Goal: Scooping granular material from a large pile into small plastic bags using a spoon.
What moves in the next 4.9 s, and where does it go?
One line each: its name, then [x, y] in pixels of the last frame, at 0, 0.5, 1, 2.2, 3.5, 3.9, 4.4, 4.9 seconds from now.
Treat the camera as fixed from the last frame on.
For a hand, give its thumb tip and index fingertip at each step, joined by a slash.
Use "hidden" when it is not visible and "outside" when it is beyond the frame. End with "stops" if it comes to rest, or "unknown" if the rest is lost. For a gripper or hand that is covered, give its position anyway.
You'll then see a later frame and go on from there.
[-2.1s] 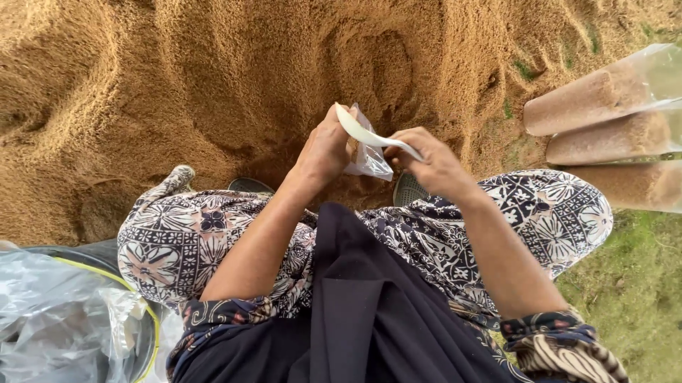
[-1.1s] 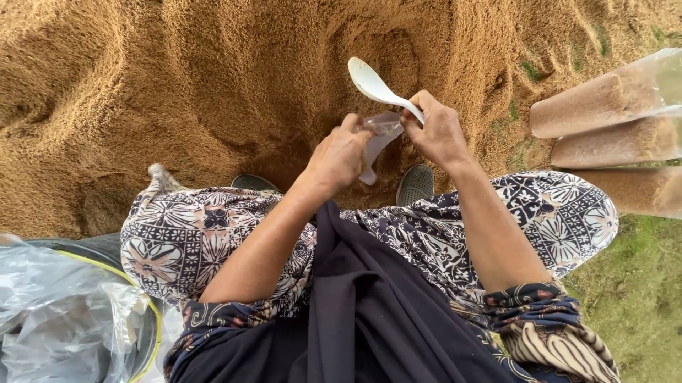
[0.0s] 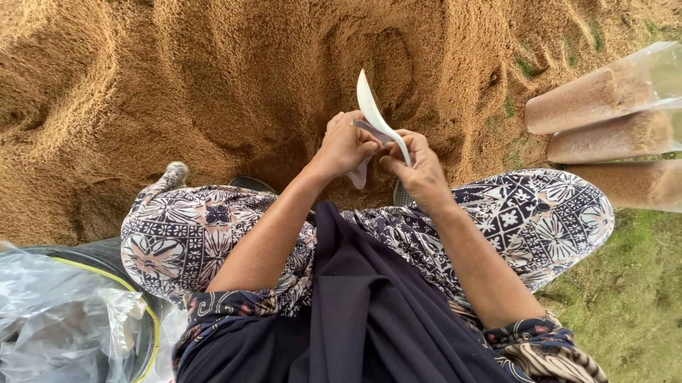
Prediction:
white plastic spoon: [379, 120] [395, 125] [409, 119] [406, 124] [385, 122] [387, 110] [383, 101] [377, 144]
small clear plastic bag: [363, 152] [369, 141] [378, 138] [373, 129] [381, 143] [380, 148] [382, 140] [369, 159]
left hand: [374, 146]/[379, 146] [358, 136]/[368, 132] [360, 169]/[364, 160] [365, 160]/[354, 139] [377, 150]/[371, 145] [342, 140]/[348, 136] [343, 135]/[357, 119] [343, 135]/[359, 111]
right hand: [382, 156]/[393, 155] [395, 154]/[396, 150] [407, 150]/[407, 147] [395, 157]/[399, 150] [393, 147]/[399, 145] [407, 125]/[404, 127] [409, 117]/[403, 109] [404, 151]/[388, 149]

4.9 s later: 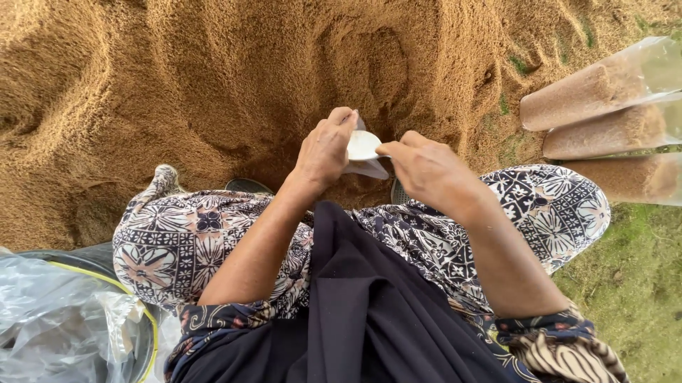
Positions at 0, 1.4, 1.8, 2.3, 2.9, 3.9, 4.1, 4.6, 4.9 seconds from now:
white plastic spoon: [373, 148] [406, 169] [401, 136] [382, 114] [362, 132] [433, 137] [413, 126] [393, 89] [398, 75]
small clear plastic bag: [367, 162] [371, 141] [376, 152] [368, 146] [359, 150] [366, 153] [368, 156] [375, 150] [367, 144]
left hand: [339, 138]/[355, 114] [356, 125]/[389, 106] [366, 124]/[375, 113] [356, 122]/[373, 119] [349, 121]/[373, 109] [335, 146]/[348, 134] [340, 152]/[359, 133] [369, 154]/[356, 146] [352, 137]/[347, 132]
right hand: [401, 155]/[384, 152] [444, 181]/[425, 166] [428, 148]/[411, 137] [394, 134]/[384, 122] [382, 143]/[376, 139] [449, 141]/[443, 136] [421, 135]/[417, 126] [394, 96]/[397, 85] [404, 86]/[406, 70]

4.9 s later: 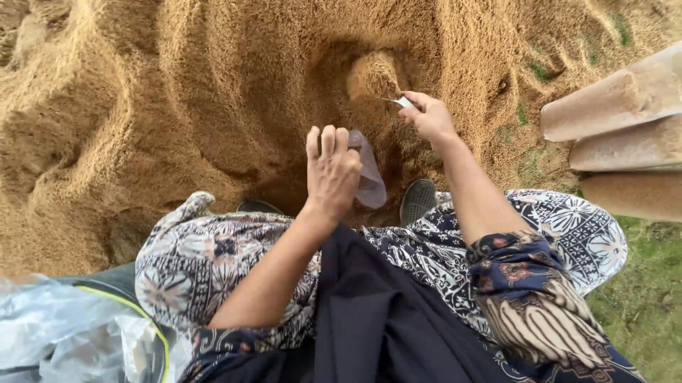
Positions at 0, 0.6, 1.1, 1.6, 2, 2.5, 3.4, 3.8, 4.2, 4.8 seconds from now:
white plastic spoon: [397, 100] [418, 120] [429, 136] [429, 141] [430, 152] [409, 173] [417, 148] [387, 143] [378, 118] [392, 107]
small clear plastic bag: [367, 172] [363, 176] [355, 189] [360, 179] [364, 175] [351, 188] [365, 174] [366, 173] [364, 171] [359, 162]
left hand: [351, 166]/[346, 161] [352, 182]/[354, 176] [351, 170]/[368, 145] [342, 173]/[347, 174] [351, 162]/[379, 147] [348, 156]/[384, 128] [348, 189]/[356, 164] [346, 187]/[347, 167] [353, 187]/[345, 164] [333, 173]/[335, 144]
right hand: [404, 111]/[406, 94] [429, 138]/[423, 115] [446, 154]/[437, 131] [448, 159]/[440, 136] [455, 170]/[445, 147] [435, 184]/[418, 168] [435, 153]/[433, 150] [397, 153]/[398, 148] [378, 124]/[377, 120] [401, 119]/[398, 113]

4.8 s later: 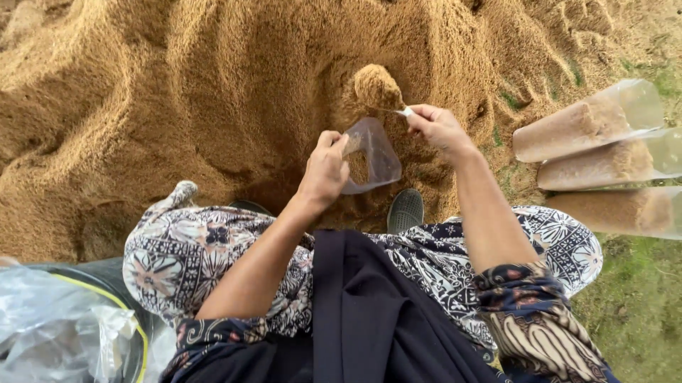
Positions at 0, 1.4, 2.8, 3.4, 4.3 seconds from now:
white plastic spoon: [399, 109] [418, 111] [384, 113] [402, 122] [413, 105]
right hand: [407, 119]/[403, 115] [451, 122]/[438, 113] [387, 114]/[386, 119] [417, 133]/[406, 127] [434, 112]/[426, 106]

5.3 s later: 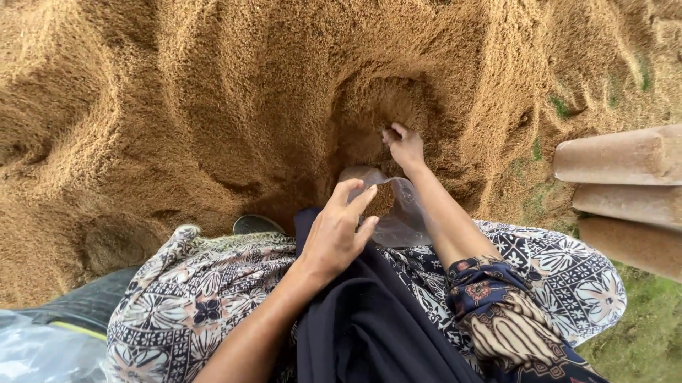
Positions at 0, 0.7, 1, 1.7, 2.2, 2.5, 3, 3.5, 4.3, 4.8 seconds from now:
white plastic spoon: [387, 132] [430, 142] [432, 184] [413, 178] [441, 149] [416, 141] [396, 140] [420, 138] [387, 189] [438, 140]
left hand: [375, 221]/[375, 188] [368, 194]/[368, 168] [358, 188]/[368, 168] [356, 190]/[363, 169] [353, 212]/[361, 179] [356, 218]/[364, 181] [357, 219]/[365, 185] [364, 207]/[366, 172] [359, 199]/[366, 162] [359, 211]/[367, 181]
right hand: [385, 134]/[390, 129] [444, 154]/[437, 142] [453, 197]/[444, 189] [460, 181]/[448, 178] [456, 159]/[450, 151] [425, 151]/[425, 143] [393, 139]/[396, 135] [428, 154]/[424, 139] [420, 199]/[411, 192] [463, 156]/[455, 146]

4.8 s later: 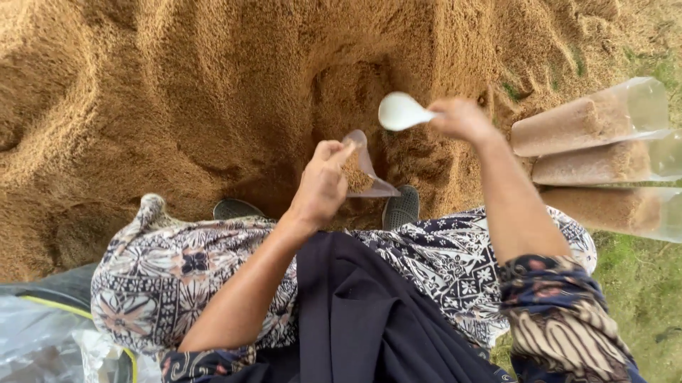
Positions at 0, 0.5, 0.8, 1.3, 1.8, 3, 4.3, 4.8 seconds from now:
white plastic spoon: [412, 113] [370, 136] [362, 129] [376, 107] [407, 127] [420, 163] [426, 87] [382, 120]
left hand: [344, 165]/[350, 139] [348, 179]/[362, 147] [348, 180]/[360, 146] [342, 171]/[351, 136] [333, 156]/[348, 141] [353, 146]/[367, 121] [338, 173]/[353, 128] [320, 182]/[324, 145]
right hand: [436, 125]/[428, 118] [379, 138]/[378, 136] [359, 126]/[363, 121] [383, 117]/[381, 108] [420, 137]/[413, 126] [443, 181]/[434, 165] [452, 99]/[450, 97] [394, 131]/[391, 126]

